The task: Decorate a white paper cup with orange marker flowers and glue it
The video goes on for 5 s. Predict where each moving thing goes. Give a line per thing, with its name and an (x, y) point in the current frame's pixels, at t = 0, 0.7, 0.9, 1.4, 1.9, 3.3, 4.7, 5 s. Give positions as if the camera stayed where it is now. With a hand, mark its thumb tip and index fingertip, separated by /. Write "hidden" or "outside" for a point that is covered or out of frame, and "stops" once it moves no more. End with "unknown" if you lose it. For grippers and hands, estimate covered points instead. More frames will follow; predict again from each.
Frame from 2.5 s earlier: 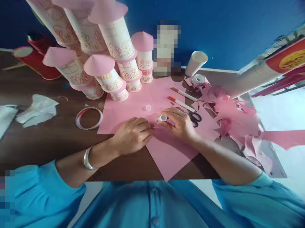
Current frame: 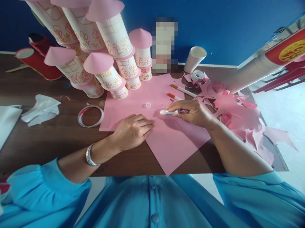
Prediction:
white glue stick: (170, 112) (164, 115) (165, 112) (164, 115) (171, 105) (163, 114) (166, 108) (162, 108)
pink paper circle for a cone roof: (155, 121) (156, 121) (156, 121) (156, 121) (157, 121) (157, 122) (170, 122) (170, 122)
left hand: (152, 129)/(155, 126) (152, 129)/(152, 128) (152, 129)/(152, 128) (152, 129)/(153, 127) (153, 128)/(153, 127) (152, 128)/(152, 128) (171, 113)/(170, 104) (167, 113)/(164, 104)
right hand: (172, 116)/(168, 112) (158, 116)/(164, 115) (160, 113)/(165, 112) (157, 116)/(161, 115) (166, 105)/(170, 106) (159, 116)/(162, 115) (181, 107)/(171, 108) (178, 108)/(168, 108)

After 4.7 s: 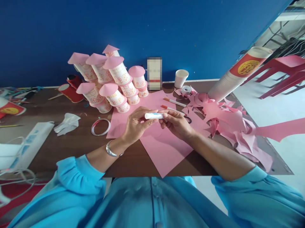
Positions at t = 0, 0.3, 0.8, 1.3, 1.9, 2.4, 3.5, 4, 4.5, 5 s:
white glue stick: (154, 116) (152, 116) (150, 117) (162, 106) (156, 111) (156, 113) (161, 112) stops
small translucent glue cap: hidden hidden hidden hidden (145, 111) (148, 113) (156, 111) stops
pink paper circle for a cone roof: (153, 125) (153, 125) (153, 125) (153, 125) (153, 125) (153, 125) (152, 121) (151, 119) (150, 117) (149, 119)
pink paper sheet: (167, 143) (167, 143) (167, 143) (167, 143) (167, 143) (167, 143) (168, 134) stops
left hand: (158, 119)/(157, 113) (156, 119)/(154, 113) (154, 120)/(153, 115) (146, 117)/(147, 114) (146, 112)/(145, 110) (148, 114)/(146, 111) (153, 129)/(152, 114) (152, 126)/(150, 112) (149, 116)/(147, 109) (147, 114)/(145, 117)
right hand: (163, 114)/(159, 116) (162, 115)/(158, 116) (159, 118)/(156, 117) (168, 108)/(169, 107) (162, 114)/(164, 112) (161, 115)/(163, 115) (159, 125)/(164, 122) (159, 126)/(161, 116) (157, 125)/(159, 116) (156, 122)/(161, 124)

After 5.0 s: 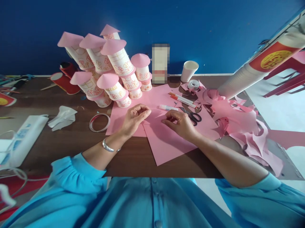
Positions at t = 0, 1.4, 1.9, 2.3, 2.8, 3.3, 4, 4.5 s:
pink paper circle for a cone roof: (155, 118) (154, 126) stops
left hand: (152, 111)/(149, 114) (156, 121)/(152, 124) (158, 119)/(153, 124) (159, 119)/(154, 124) (158, 116)/(151, 126) (161, 122)/(155, 127) (160, 121)/(154, 124) (158, 121)/(152, 124)
right hand: (160, 120)/(166, 122) (155, 124)/(166, 127) (156, 122)/(165, 125) (155, 124)/(163, 122) (155, 124)/(162, 126) (154, 126)/(162, 129) (158, 120)/(166, 129) (158, 122)/(165, 130)

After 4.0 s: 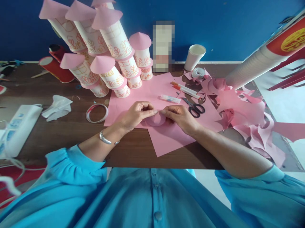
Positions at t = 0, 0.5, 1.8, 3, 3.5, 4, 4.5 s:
left hand: (161, 111)/(155, 115) (159, 111)/(152, 115) (160, 116)/(157, 114) (161, 119)/(157, 116) (160, 119)/(154, 116) (159, 118)/(155, 116) (157, 116)/(157, 114)
right hand: (159, 110)/(167, 120) (159, 111)/(166, 121) (160, 117)/(160, 115) (160, 117)/(164, 119) (162, 111)/(165, 117) (163, 109)/(167, 115) (171, 98)/(165, 109)

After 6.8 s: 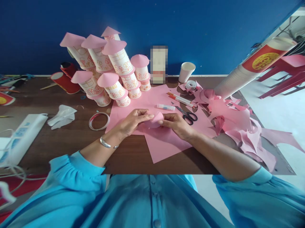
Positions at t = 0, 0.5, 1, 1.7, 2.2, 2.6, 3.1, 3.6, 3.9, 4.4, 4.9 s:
pink paper circle for a cone roof: (154, 119) (155, 123) (155, 123) (155, 125) (155, 124) (154, 120) (153, 115) (153, 112) (147, 109) (122, 119) (119, 118)
left hand: (155, 116)/(152, 120) (157, 118)/(150, 122) (158, 117)/(149, 123) (157, 120)/(150, 124) (156, 119)/(149, 123) (155, 115)/(148, 119) (150, 109)/(148, 115) (148, 108)/(148, 112) (146, 107)/(143, 108) (120, 119)/(117, 113) (106, 121)/(106, 117)
right hand: (157, 121)/(158, 125) (157, 124)/(156, 123) (158, 124)/(157, 125) (160, 117)/(162, 121) (161, 115)/(163, 121) (166, 107)/(159, 111) (159, 120)/(159, 122) (162, 114)/(162, 118) (161, 117)/(158, 118) (161, 120)/(155, 120) (160, 120)/(156, 121)

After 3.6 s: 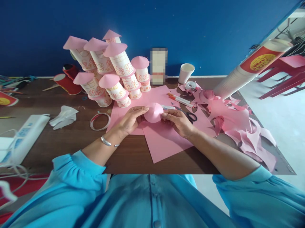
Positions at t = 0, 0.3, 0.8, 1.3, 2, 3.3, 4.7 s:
pink paper circle for a cone roof: (153, 113) (147, 109) (123, 119) (119, 119) stops
left hand: (149, 108)/(148, 113) (146, 107)/(144, 109) (121, 119)/(118, 113) (107, 121)/(107, 117) (155, 124)/(156, 121) (160, 139)/(167, 127) (157, 146)/(165, 130)
right hand: (162, 114)/(162, 119) (161, 118)/(159, 118) (161, 121)/(156, 120) (161, 120)/(157, 121) (163, 115)/(159, 110) (172, 120)/(167, 113) (171, 124)/(165, 115)

